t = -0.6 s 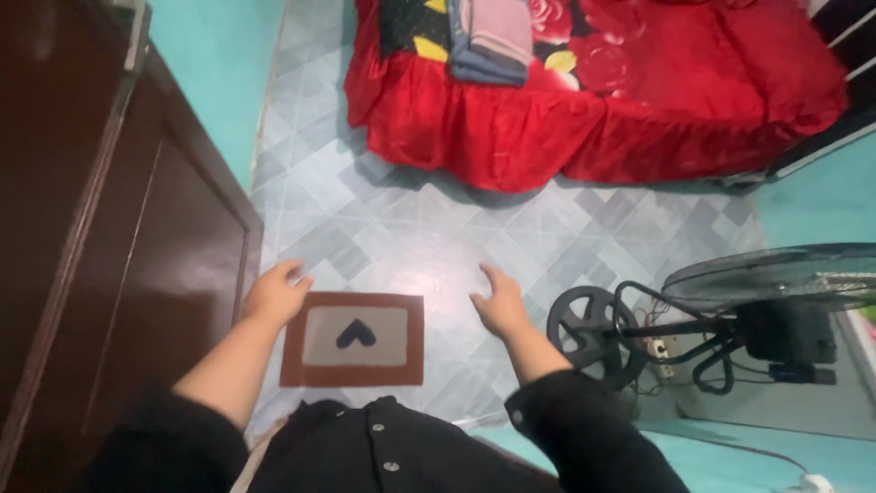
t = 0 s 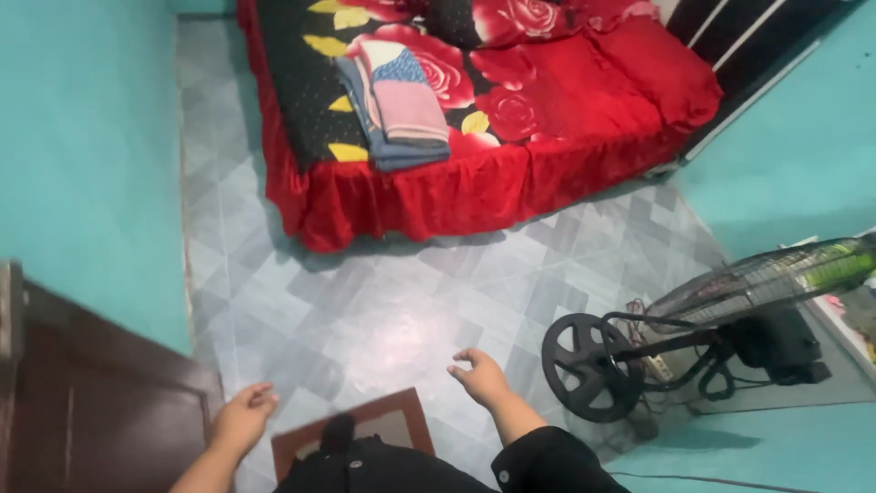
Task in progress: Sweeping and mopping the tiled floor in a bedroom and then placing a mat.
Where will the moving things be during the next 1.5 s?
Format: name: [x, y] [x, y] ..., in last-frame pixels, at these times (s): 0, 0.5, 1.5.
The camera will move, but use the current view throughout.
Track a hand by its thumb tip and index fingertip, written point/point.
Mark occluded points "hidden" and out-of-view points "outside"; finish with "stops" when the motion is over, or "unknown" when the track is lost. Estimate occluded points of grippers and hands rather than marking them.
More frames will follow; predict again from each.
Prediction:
left hand: [276, 398]/[271, 386] [284, 252]/[259, 224] [327, 173]/[318, 158]
right hand: [448, 365]/[455, 353] [412, 259]/[420, 244] [432, 201]/[450, 190]

